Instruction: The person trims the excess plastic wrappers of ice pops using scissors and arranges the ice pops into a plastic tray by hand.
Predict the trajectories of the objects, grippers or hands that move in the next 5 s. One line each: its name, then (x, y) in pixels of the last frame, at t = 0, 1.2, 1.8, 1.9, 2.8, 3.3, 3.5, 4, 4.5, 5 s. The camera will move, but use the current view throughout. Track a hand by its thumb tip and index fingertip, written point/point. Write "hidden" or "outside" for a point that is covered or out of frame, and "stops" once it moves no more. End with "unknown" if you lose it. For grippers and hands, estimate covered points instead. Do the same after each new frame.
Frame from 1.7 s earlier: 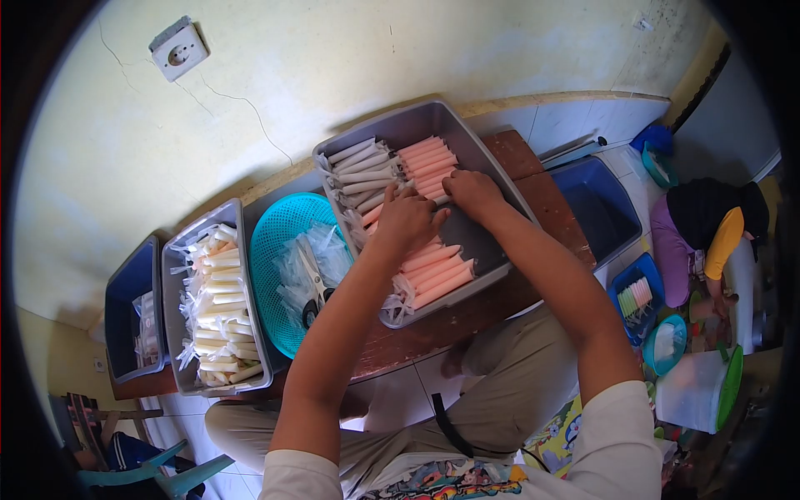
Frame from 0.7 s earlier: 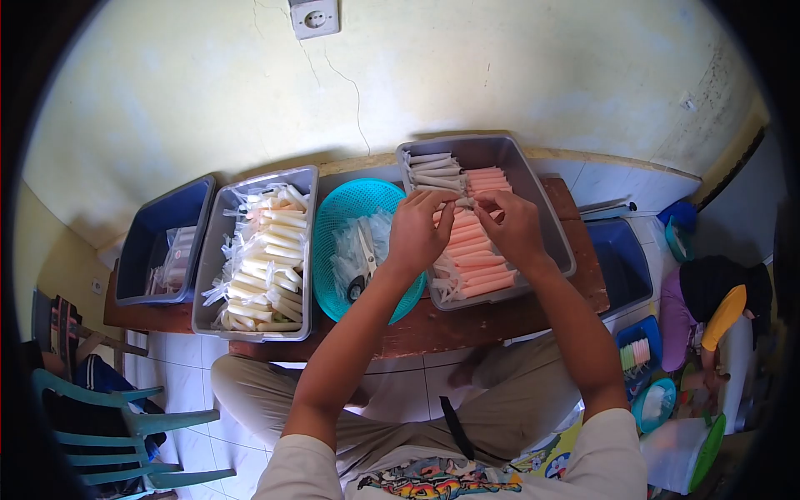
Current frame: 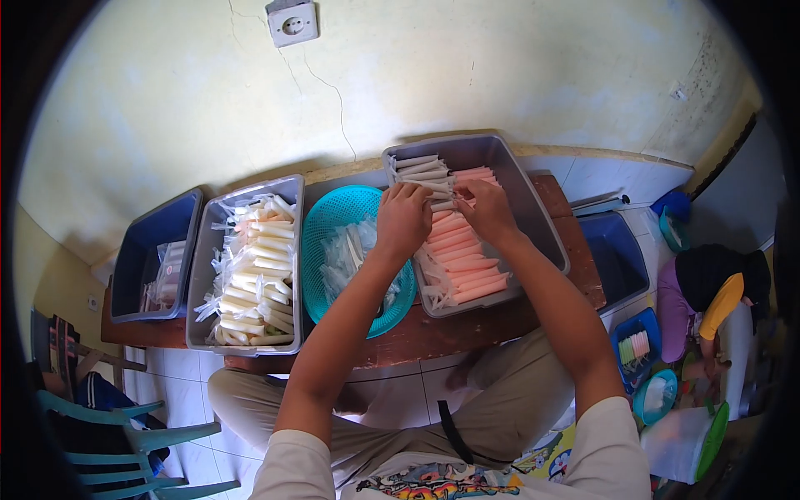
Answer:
black-handled scissors: (358, 260) (358, 260) (358, 260) (358, 260) (358, 260) (356, 275) (356, 271) (362, 270) (361, 260) (346, 272)
grey-white wrapped ice pop: hidden (431, 185) (395, 181) (377, 186) (309, 235) (317, 240) (318, 239) (318, 241) (296, 225) (297, 237)
left hand: (429, 204)/(430, 193) (417, 193)/(422, 179) (381, 186)/(380, 167) (365, 193)/(360, 174) (312, 254)/(304, 234) (317, 257)/(308, 236) (319, 256)/(311, 236) (319, 258)/(312, 237) (294, 242)/(286, 222) (293, 254)/(288, 229)
right hand: (456, 201)/(459, 187) (439, 186)/(435, 182) (401, 194)/(396, 168) (385, 205)/(378, 173) (333, 267)/(323, 240) (354, 303)/(369, 280) (351, 301)/(367, 273) (361, 295)/(372, 263) (349, 297)/(365, 244) (342, 318)/(333, 248)

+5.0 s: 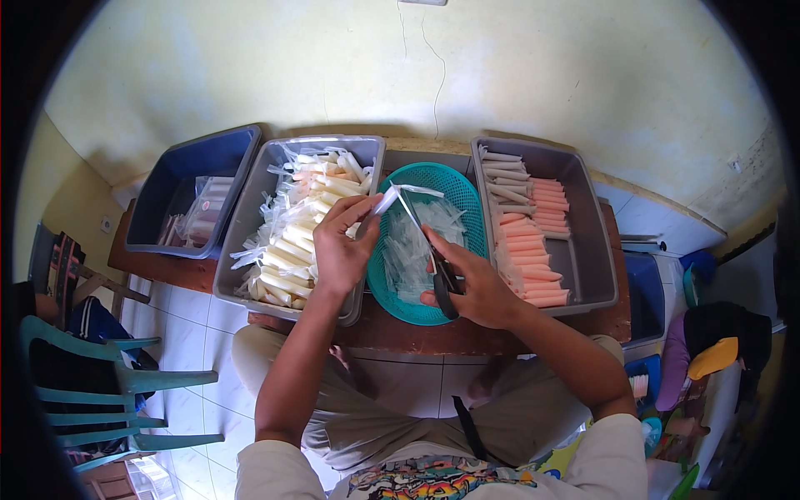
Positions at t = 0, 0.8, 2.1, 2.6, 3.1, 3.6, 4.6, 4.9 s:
black-handled scissors: (432, 254) (440, 250) (442, 241) (430, 251) (422, 252) (422, 246) (447, 259) (447, 259)
grey-white wrapped ice pop: (384, 204) (406, 226) (405, 223) (404, 223) (405, 223) (398, 219) (494, 225) (555, 214)
left hand: (374, 220)/(377, 193) (390, 245)/(405, 222) (389, 241)/(403, 220) (387, 238)/(397, 216) (393, 238)/(399, 217) (388, 236)/(391, 214) (481, 220)/(483, 193) (536, 203)/(536, 186)
right hand: (421, 302)/(425, 225) (423, 289)/(437, 224) (422, 264)/(444, 217) (422, 273)/(435, 232) (415, 279)/(432, 237) (416, 282)/(429, 239) (503, 250)/(504, 227) (564, 234)/(564, 214)

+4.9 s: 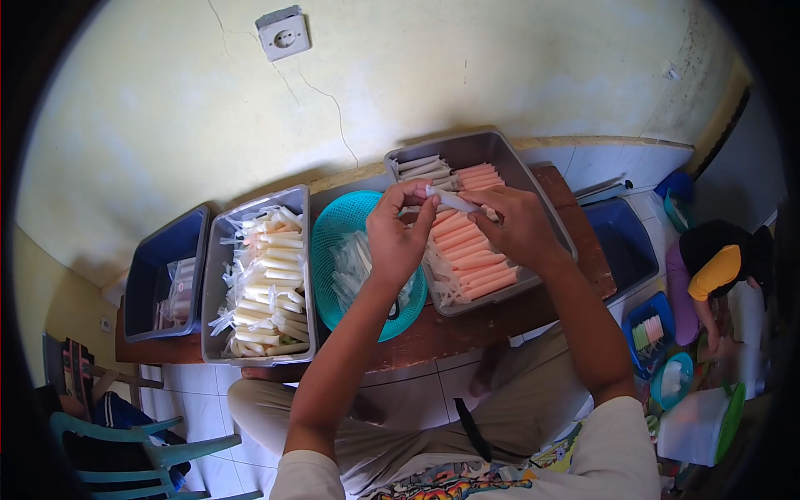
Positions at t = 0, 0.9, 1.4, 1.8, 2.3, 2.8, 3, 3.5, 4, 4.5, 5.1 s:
grey-white wrapped ice pop: (454, 201) (498, 211) (495, 221) (495, 222) (495, 222) stops
left hand: (433, 198)/(429, 183) (492, 220)/(482, 210) (492, 227)/(484, 224) (494, 229)/(484, 231) (495, 231)/(483, 233) (493, 230)/(481, 232) (491, 225)/(484, 227) (483, 199)/(484, 192) (413, 219)/(413, 209) (424, 209)/(423, 198) (423, 196)/(423, 184)
right hand: (475, 216)/(468, 197) (519, 206)/(515, 206) (509, 212)/(508, 216) (506, 211)/(505, 213) (507, 212)/(507, 213) (508, 215)/(507, 215) (508, 216)/(506, 215) (498, 200)/(501, 185) (443, 218)/(440, 197) (458, 203)/(458, 184) (444, 204)/(442, 190)

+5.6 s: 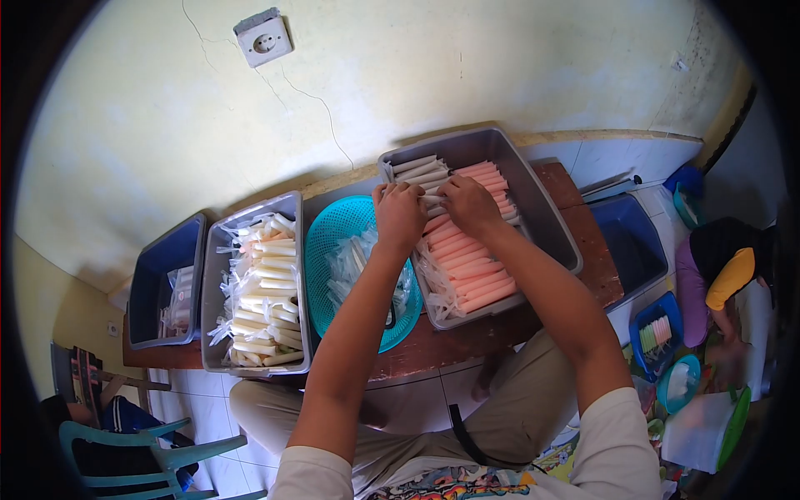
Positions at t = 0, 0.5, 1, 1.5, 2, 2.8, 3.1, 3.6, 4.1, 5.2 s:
black-handled scissors: (364, 269) (364, 269) (364, 269) (364, 269) (364, 269) (366, 286) (367, 281) (363, 280) (369, 288) (365, 287)
grey-white wrapped ice pop: (432, 189) (427, 186) (370, 194) (339, 223) (322, 251) (321, 254) (320, 254) (317, 252) (294, 255) (322, 280)
left hand: (420, 198)/(421, 193) (409, 192)/(410, 182) (372, 212)/(363, 194) (347, 246)/(333, 222) (329, 272)/(315, 249) (327, 274)/(316, 256) (326, 274)/(315, 256) (323, 273)/(305, 245) (295, 277)/(286, 250) (322, 299)/(317, 273)
right hand: (443, 200)/(441, 194) (439, 196)/(443, 186) (384, 218)/(384, 200) (361, 250)/(348, 229) (357, 294)/(347, 263) (362, 313)/(373, 289) (366, 304)/(374, 274) (367, 312)/(362, 265) (367, 341)/(364, 277) (356, 336)/(350, 268)

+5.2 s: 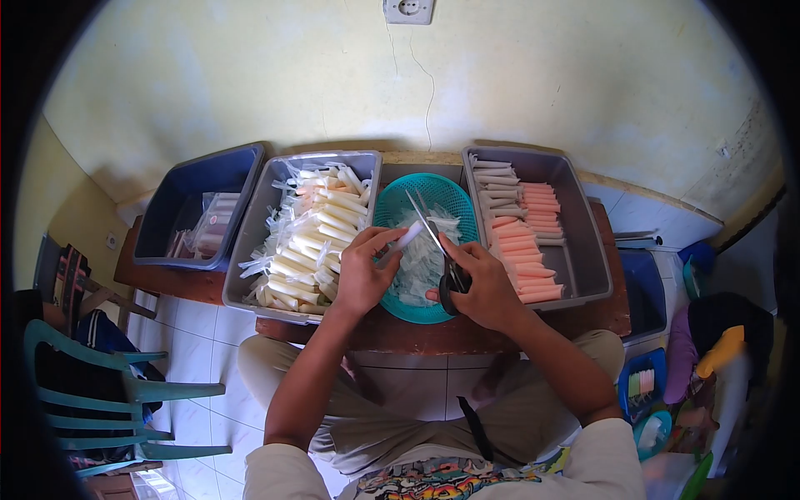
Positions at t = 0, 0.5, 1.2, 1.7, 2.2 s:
black-handled scissors: (444, 256) (444, 255) (442, 258) (443, 245) (424, 248)
grey-white wrapped ice pop: (406, 237) (409, 238) (409, 238) (401, 234) (392, 229)
left hand: (397, 257)/(404, 230) (397, 259)/(406, 233) (393, 258)/(403, 234) (390, 254)/(397, 230) (384, 248)/(386, 224)
right hand: (428, 299)/(440, 234) (430, 296)/(442, 236) (427, 297)/(440, 241) (423, 284)/(445, 226) (411, 274)/(430, 234)

